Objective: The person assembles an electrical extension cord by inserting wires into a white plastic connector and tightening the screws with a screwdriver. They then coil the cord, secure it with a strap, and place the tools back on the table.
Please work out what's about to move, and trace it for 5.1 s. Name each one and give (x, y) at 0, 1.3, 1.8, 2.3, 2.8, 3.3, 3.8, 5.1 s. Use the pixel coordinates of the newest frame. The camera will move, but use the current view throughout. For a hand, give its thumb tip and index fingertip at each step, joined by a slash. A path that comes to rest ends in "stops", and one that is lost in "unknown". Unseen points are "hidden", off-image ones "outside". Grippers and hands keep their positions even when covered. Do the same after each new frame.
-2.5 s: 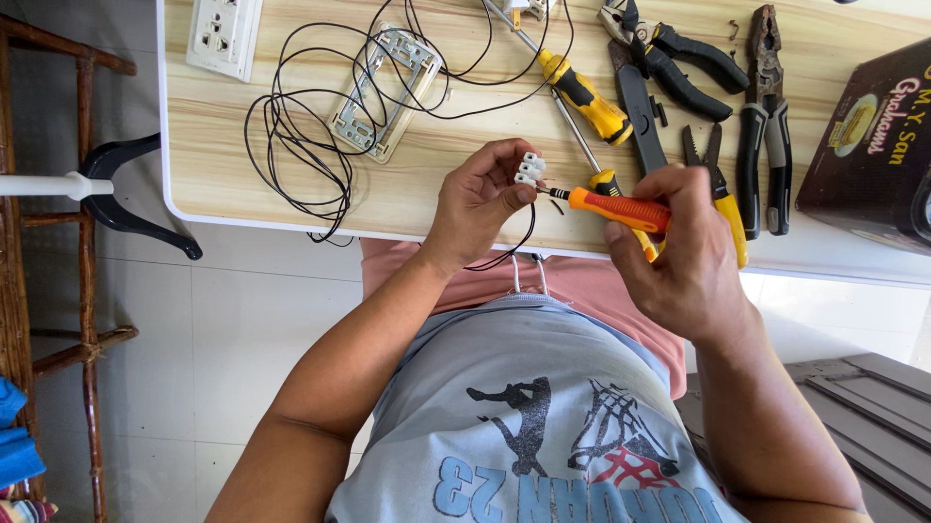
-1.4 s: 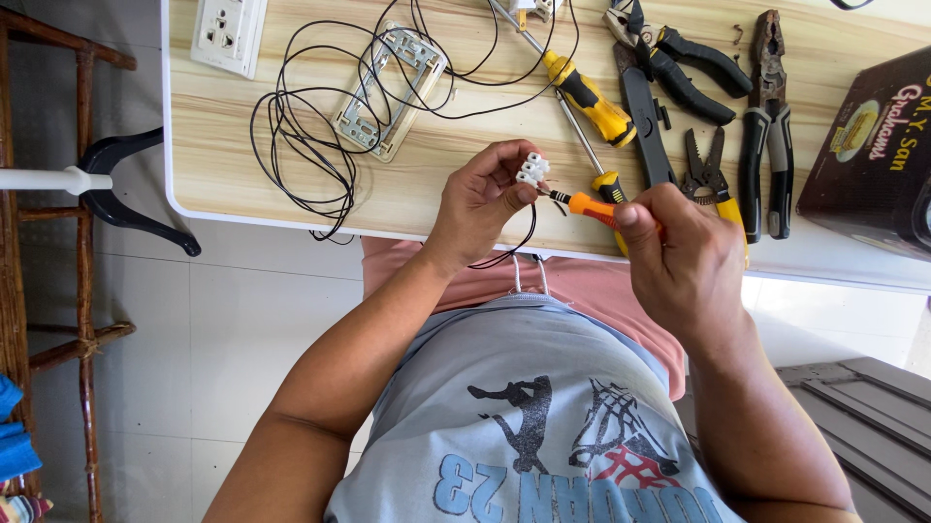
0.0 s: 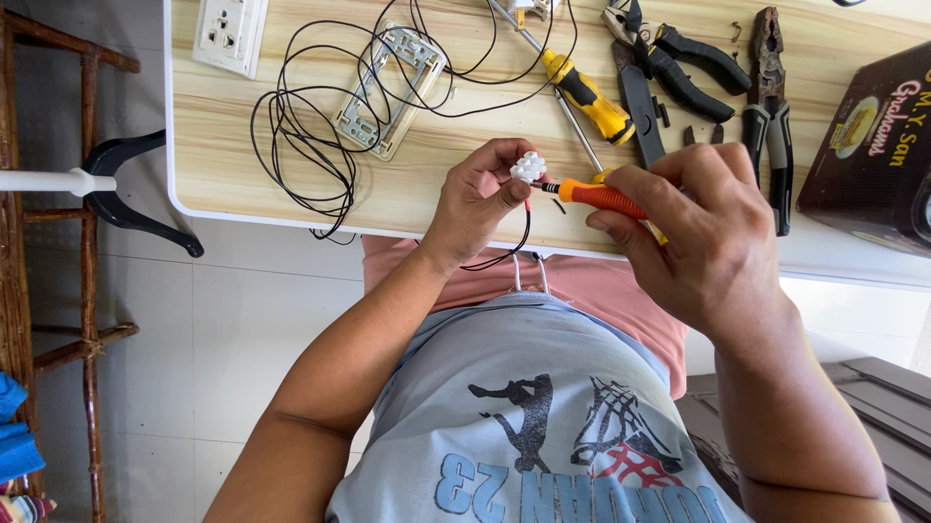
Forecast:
thin black wire with white connectors: (528, 167) (543, 172) (592, 112) (527, 46) (513, 96) stops
orange screwdriver: (596, 196) (617, 207) (869, 199) outside outside stops
yellow-handled wire stripper: (704, 138) (704, 138) (704, 138) (704, 138) (704, 138) (735, 185) (788, 194) outside
left hand: (526, 188)/(535, 153) (534, 190)/(541, 161) (519, 135)/(506, 96) (471, 59)/(450, 8) (509, 95)/(487, 103) (590, 212)/(581, 201) (641, 224)/(642, 206) (615, 214)/(619, 199)
right hand: (593, 213)/(614, 177) (620, 214)/(638, 214) (800, 238)/(846, 234) outside (839, 201)/(846, 231) (661, 243)/(732, 176) (723, 250)/(777, 188) outside

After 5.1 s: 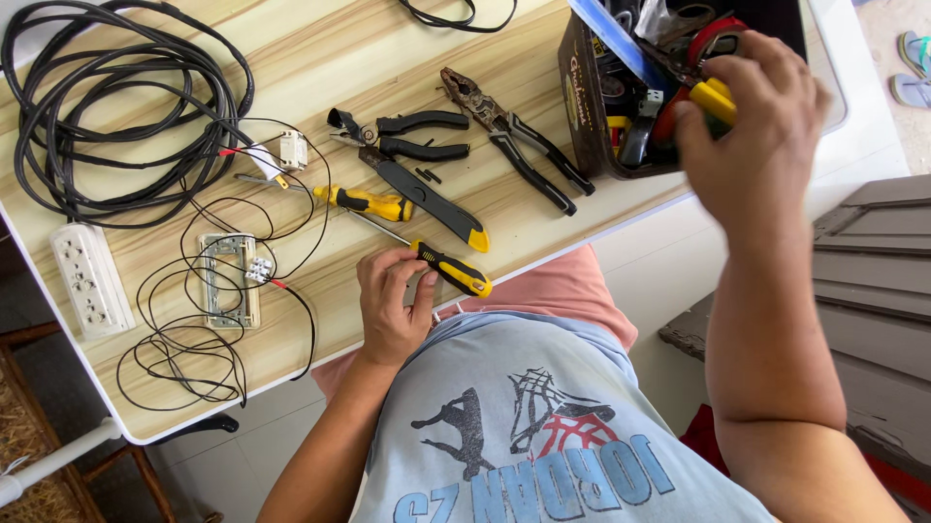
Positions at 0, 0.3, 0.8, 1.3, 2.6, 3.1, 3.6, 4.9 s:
gray and black combination pliers: (509, 134) (497, 119) (537, 132) (742, 57) (716, 77) stops
black-handled cutting pliers: (396, 135) (396, 135) (396, 135) (396, 135) (644, 144) (665, 79) stops
black and yellow utility knife: (425, 198) (425, 198) (425, 198) (425, 198) (425, 198) (425, 198) (425, 198) (506, 124)
black strap: hidden hidden hidden hidden (431, 200) (445, 200) (469, 113) (469, 113)
left hand: (432, 271)/(423, 261) (436, 270)/(425, 261) (433, 275)/(422, 268) (439, 275)/(428, 272) (413, 197)/(406, 190) (436, 213)/(427, 196) (344, 200)/(331, 212) (377, 229)/(363, 219)
right hand: (693, 111)/(711, 76) (505, 190)/(512, 125) (574, 206)/(575, 137) (781, 84)/(765, 58) (674, 203)/(690, 127) (546, 212)/(543, 166) (465, 191)/(451, 157) (524, 116)/(504, 164)

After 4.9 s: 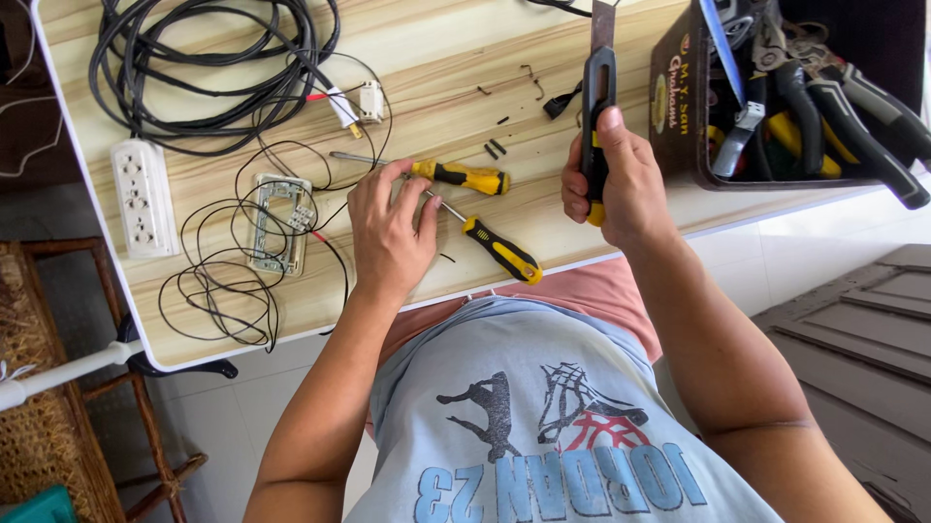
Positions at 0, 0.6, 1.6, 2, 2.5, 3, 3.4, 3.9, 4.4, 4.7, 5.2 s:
thin black wire with white connectors: (262, 254) (262, 254) (262, 254) (262, 254) (262, 254) (262, 254) (292, 259) (373, 204) (278, 277) (278, 310) hidden
black and yellow utility knife: (598, 116) (668, 111) (758, 75) (758, 75) (758, 75) (758, 75) hidden hidden hidden hidden hidden
yellow screwdriver with black patches: (439, 173) (439, 173) (479, 202) (523, 188) hidden hidden hidden hidden hidden hidden hidden
black and yellow screwdriver: (486, 238) (486, 238) (486, 238) (517, 208) hidden hidden hidden hidden hidden hidden hidden
cream switch plate frame: (279, 224) (279, 224) (279, 224) (279, 224) (279, 224) (279, 224) (279, 224) (279, 224) (279, 224) (279, 224) (316, 227)
left hand: (436, 198)/(425, 185) (446, 207)/(437, 194) (452, 210)/(464, 194) (479, 201)/(479, 175) (451, 229)/(430, 238) (395, 223)/(372, 221) (422, 223)/(418, 215) (378, 187)/(366, 171) (116, 377)/(176, 361) outside unknown
right hand: (616, 112)/(580, 157) (623, 176)/(662, 84) (533, 224)/(522, 188) (539, 242)/(547, 182) unknown

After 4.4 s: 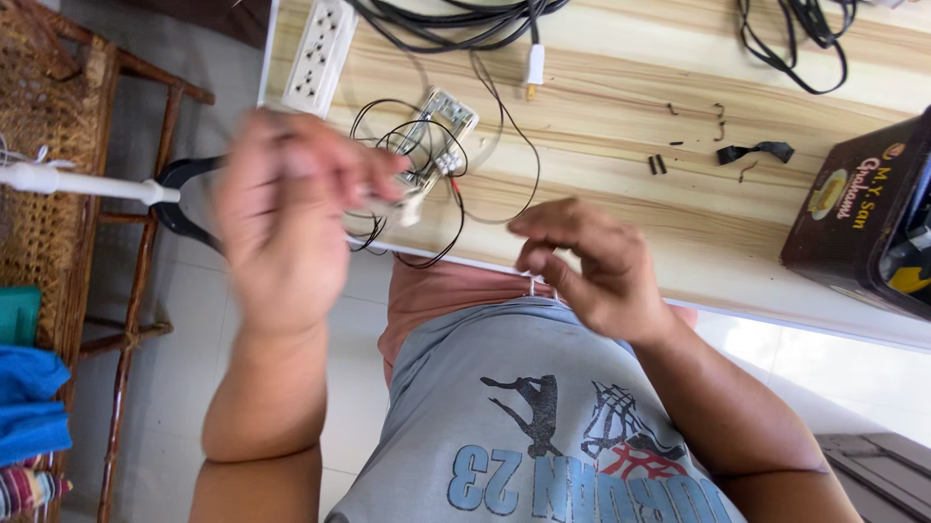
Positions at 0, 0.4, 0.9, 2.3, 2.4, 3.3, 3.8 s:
thin black wire with white connectors: (433, 167) (357, 202) hidden (346, 273) (375, 256) (482, 232) (483, 232)
left hand: (283, 168)/(326, 187) outside unknown
right hand: (538, 243)/(528, 222) (479, 213)/(497, 175) (453, 199)/(460, 179) (471, 304)/(493, 329) (498, 306)/(523, 339) (536, 145)/(514, 110) (502, 174)/(486, 185)

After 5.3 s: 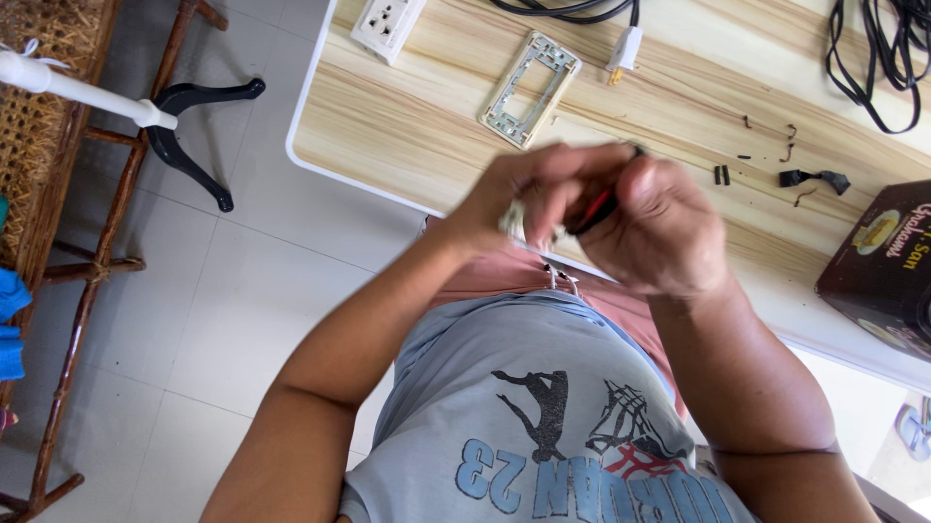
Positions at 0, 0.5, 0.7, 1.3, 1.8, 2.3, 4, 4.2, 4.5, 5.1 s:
thin black wire with white connectors: (589, 214) (552, 210) (573, 229) (570, 210) (684, 180) (554, 221) (472, 201) (437, 223) (460, 186) (501, 154)
left hand: (577, 193)/(583, 183) (528, 198)/(494, 187) (563, 163)/(544, 149) (523, 215)/(485, 196) (580, 246)/(566, 238) (537, 187)/(515, 181) (349, 216)/(369, 211) (403, 227)/(422, 201) (404, 178)/(447, 152) (473, 161)/(461, 134)
right hand: (642, 166)/(552, 177) (569, 202)/(542, 228) (589, 241)/(533, 290) (562, 224)/(550, 239) (712, 159)/(680, 96) (550, 245)/(548, 284) (849, 106)/(818, 99) (747, 123)/(722, 117) (482, 210)/(501, 202) (512, 173)/(517, 205)

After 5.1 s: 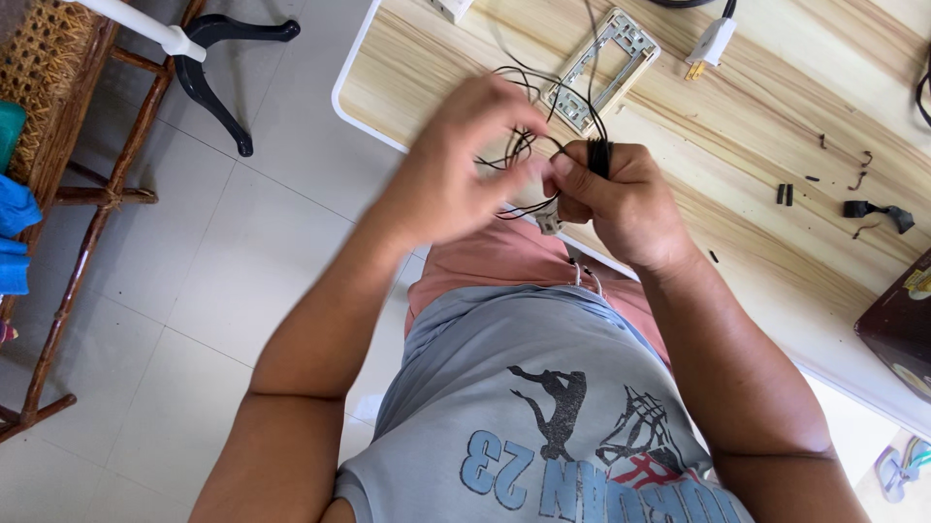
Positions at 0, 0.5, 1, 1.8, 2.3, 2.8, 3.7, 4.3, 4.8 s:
thin black wire with white connectors: (553, 138) (590, 127) (586, 148) (574, 147) (561, 133) (568, 144) (549, 120) (557, 170) (600, 152)
left hand: (525, 141)/(517, 110) (540, 165)/(529, 161) (549, 136)/(550, 125) (553, 197)/(553, 161) (550, 183)/(551, 160) (540, 178)/(555, 158) (510, 162)/(511, 106) (530, 160)/(546, 101) (440, 101)/(444, 93)
right hand: (559, 160)/(557, 194) (661, 119)/(640, 163) (679, 133)/(656, 173) (643, 147)/(626, 177) (594, 174)/(581, 204) (672, 186)/(639, 215) (603, 187)/(598, 214) (591, 211)/(593, 235) (721, 195)/(699, 220)

